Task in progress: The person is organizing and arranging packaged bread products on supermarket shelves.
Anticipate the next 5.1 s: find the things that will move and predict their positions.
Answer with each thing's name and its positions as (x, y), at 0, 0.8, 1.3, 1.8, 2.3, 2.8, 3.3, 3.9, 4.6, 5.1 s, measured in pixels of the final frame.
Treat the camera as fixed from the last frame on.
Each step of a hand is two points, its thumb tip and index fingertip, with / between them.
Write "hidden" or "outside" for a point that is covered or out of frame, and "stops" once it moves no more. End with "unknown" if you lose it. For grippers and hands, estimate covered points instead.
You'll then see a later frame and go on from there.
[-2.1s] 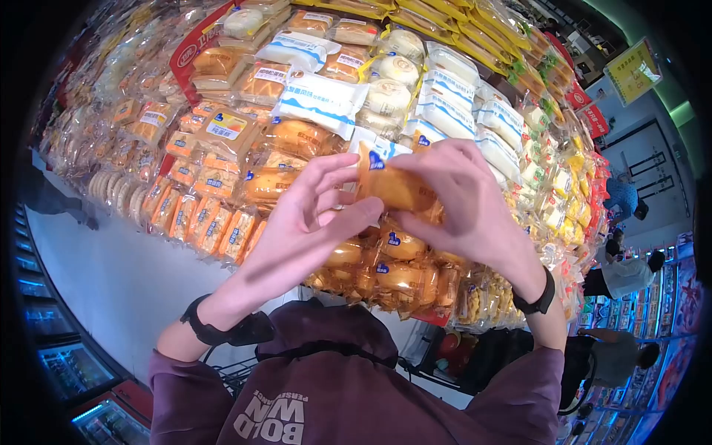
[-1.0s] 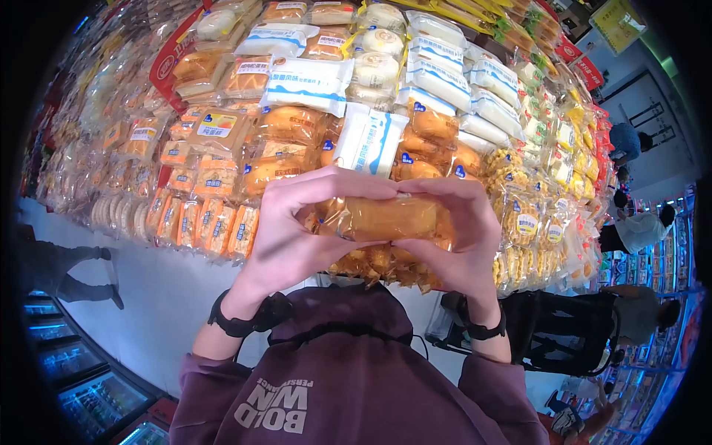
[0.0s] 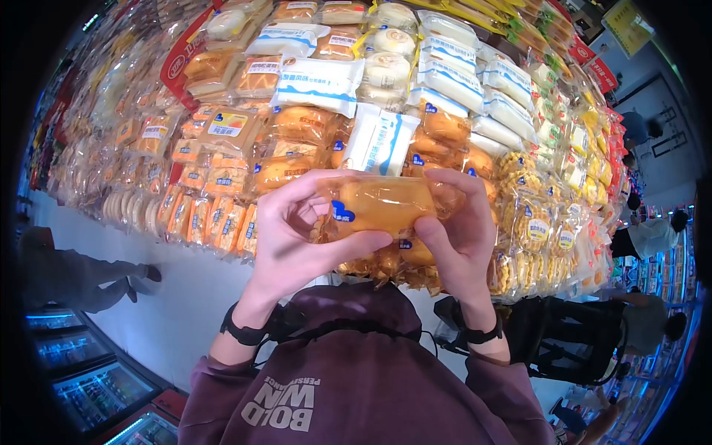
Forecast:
golden bun in clear orange wrapper: (384, 205) (384, 214) (384, 221) (379, 222) (383, 216) (382, 214) (387, 218) (372, 205) (375, 206) (373, 192)
left hand: (382, 243)/(372, 179) (375, 246)/(369, 190) (375, 220)/(367, 170) (370, 248)/(373, 195) (371, 237)/(369, 191) (373, 241)/(369, 191) (371, 243)/(370, 194) (352, 198)/(364, 137) (352, 203)/(359, 140) (370, 223)/(359, 148)
right hand: (411, 223)/(429, 174) (403, 238)/(420, 188) (403, 249)/(385, 210) (380, 249)/(391, 198) (384, 244)/(400, 192) (384, 243)/(405, 190) (387, 251)/(409, 193) (358, 260)/(394, 232) (364, 260)/(398, 227) (389, 240)/(382, 236)

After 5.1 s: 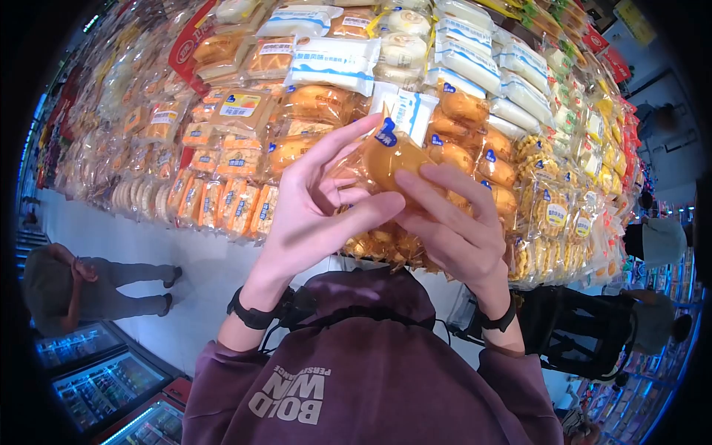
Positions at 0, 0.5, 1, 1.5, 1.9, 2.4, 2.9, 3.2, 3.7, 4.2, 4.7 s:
golden bun in clear orange wrapper: (395, 167) (412, 211) (472, 143) (458, 139) hidden hidden hidden (460, 137) stops
white and blue toast cake packet: (404, 111) (404, 111) (404, 111) (404, 111) (404, 135) (380, 107) (376, 173) (401, 194) (410, 205) (400, 177) (423, 191)
left hand: (393, 198)/(381, 121) (395, 234)/(396, 182) (450, 226)/(460, 178) (451, 238)/(453, 200) (451, 258)/(457, 223) (344, 179)/(308, 135) (374, 186)/(371, 156) (389, 215)/(392, 172) (390, 235)/(393, 181) (370, 161)/(378, 148) (358, 164)/(366, 124)
right hand: (411, 219)/(405, 214) (411, 236)/(428, 188) (481, 150)/(486, 133) (457, 158)/(456, 133) (436, 132)/(395, 111) (400, 124)/(370, 72) (411, 195)/(444, 108) (419, 217)/(424, 171) (425, 230)/(435, 184) (465, 183)/(496, 131) (438, 210)/(434, 176)

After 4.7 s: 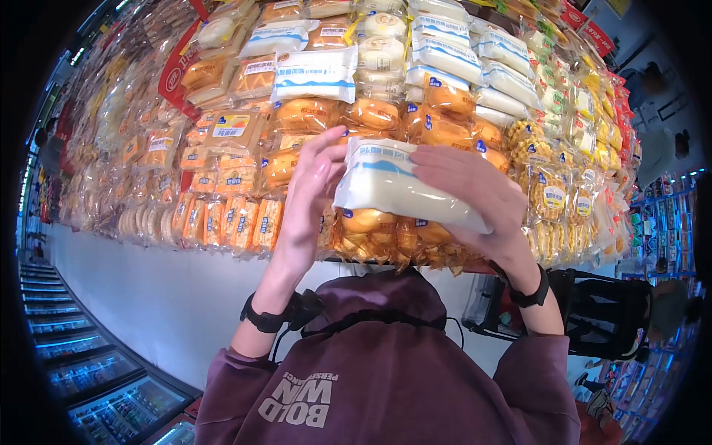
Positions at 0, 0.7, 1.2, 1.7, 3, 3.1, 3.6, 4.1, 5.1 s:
white and blue toast cake packet: (403, 187) (398, 184) (395, 188) (395, 184) (485, 182) (491, 179) (532, 196) (547, 176) (547, 163)
left hand: (339, 169)/(346, 130) (398, 203)/(383, 159) (387, 193)/(376, 156) (384, 201)/(369, 158) (473, 206)/(458, 152) (484, 206)/(465, 149) (524, 221)/(531, 201) (495, 159)/(483, 125) (540, 165)/(520, 138)
right hand: (425, 204)/(415, 172) (405, 212)/(407, 163) (400, 201)/(401, 170) (403, 208)/(405, 167) (490, 214)/(494, 160) (494, 219)/(496, 156) (570, 150)/(523, 150) (570, 195)/(556, 154) (562, 197)/(571, 148)

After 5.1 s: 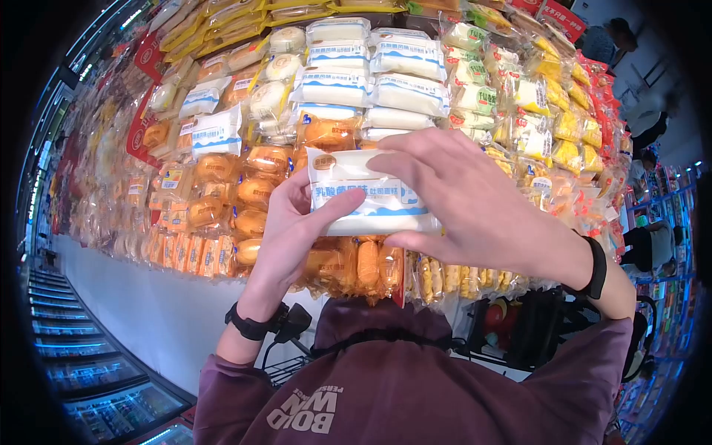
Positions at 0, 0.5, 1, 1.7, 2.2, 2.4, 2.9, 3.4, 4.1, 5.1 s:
white and blue toast cake packet: (373, 191) (355, 81) (329, 49) stops
white and blue toast cake packet: (216, 133) (216, 133) (216, 133) (212, 134) (206, 131) (169, 164) (178, 220) (171, 251) (175, 253) (186, 227)
left hand: (360, 196)/(352, 167) (288, 156)/(290, 135) (258, 181)/(252, 151) (163, 214)/(164, 188) (134, 220)/(142, 197) (132, 204)/(140, 182) (150, 242)/(156, 216) (140, 270)/(143, 244) (143, 270)/(147, 247) (153, 235)/(164, 218)
right hand: (400, 230)/(388, 167) (363, 93)/(350, 47) (329, 67)/(316, 39) (211, 135)/(202, 109) (204, 144)/(182, 116) (172, 182)/(139, 149) (159, 247)/(175, 187) (172, 254)/(147, 241) (176, 259)/(147, 243) (182, 224)/(167, 195)

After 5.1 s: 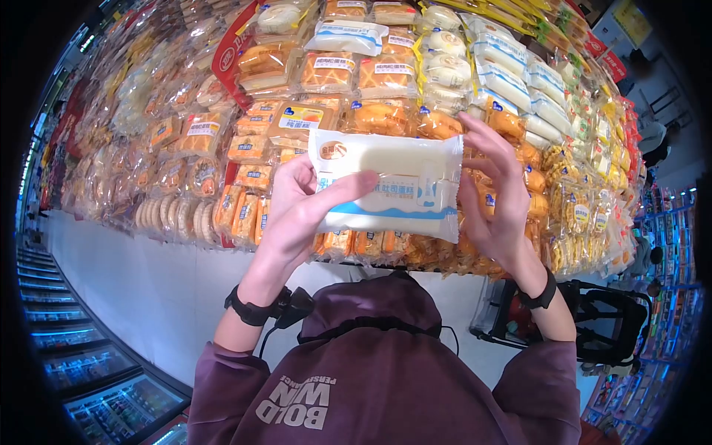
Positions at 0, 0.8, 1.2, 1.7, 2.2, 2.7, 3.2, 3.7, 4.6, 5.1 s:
white and blue toast cake packet: (386, 184) (407, 174) (400, 178) (400, 185) (389, 179) (403, 181) (373, 208) (399, 175) (542, 180) (596, 145)
left hand: (370, 185)/(371, 162) (356, 216)/(363, 124) (385, 207)/(369, 148) (404, 210)/(408, 156) (384, 211)/(368, 154) (391, 229)/(385, 179) (371, 205)/(368, 177) (359, 211)/(390, 187) (512, 187)/(497, 162) (574, 165)/(553, 118)
right hand: (455, 178)/(463, 132) (423, 198)/(426, 160) (417, 201)/(424, 159) (391, 238)/(393, 181) (418, 200)/(441, 143) (395, 205)/(418, 133) (396, 259)/(393, 233) (415, 194)/(423, 158) (536, 229)/(549, 172) (584, 178)/(587, 136)

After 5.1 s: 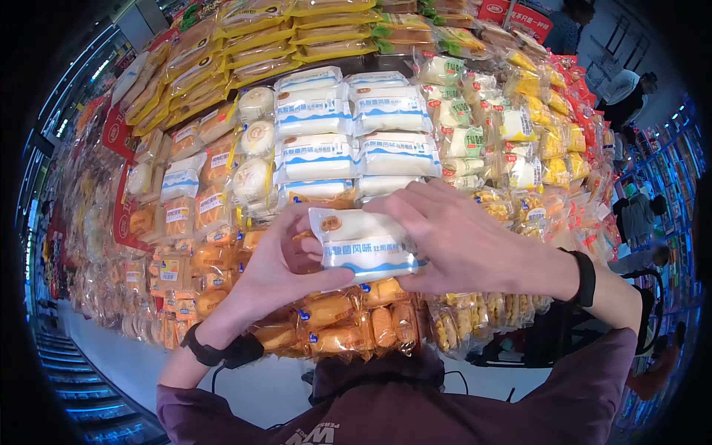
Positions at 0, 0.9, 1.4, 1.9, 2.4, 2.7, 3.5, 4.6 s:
white and blue toast cake packet: (365, 243) (374, 71) (327, 84) hidden hidden hidden (125, 271) (125, 271)
white and blue toast cake packet: (182, 177) (182, 177) (182, 177) (182, 177) (175, 174) (144, 221) (164, 332) (168, 321)
left hand: (351, 275)/(331, 206) (352, 83)/(360, 70) (335, 100)/(331, 80) (179, 300)/(182, 287) (150, 322)/(149, 309) (129, 306)/(130, 284) (159, 346)/(154, 324) (159, 333)/(168, 313)
right hand: (404, 269)/(383, 211) (380, 78)/(370, 65) (379, 77)/(369, 68) (201, 171)/(195, 152) (179, 191)/(173, 157) (153, 240)/(134, 203) (173, 348)/(161, 324) (198, 342)/(157, 326)

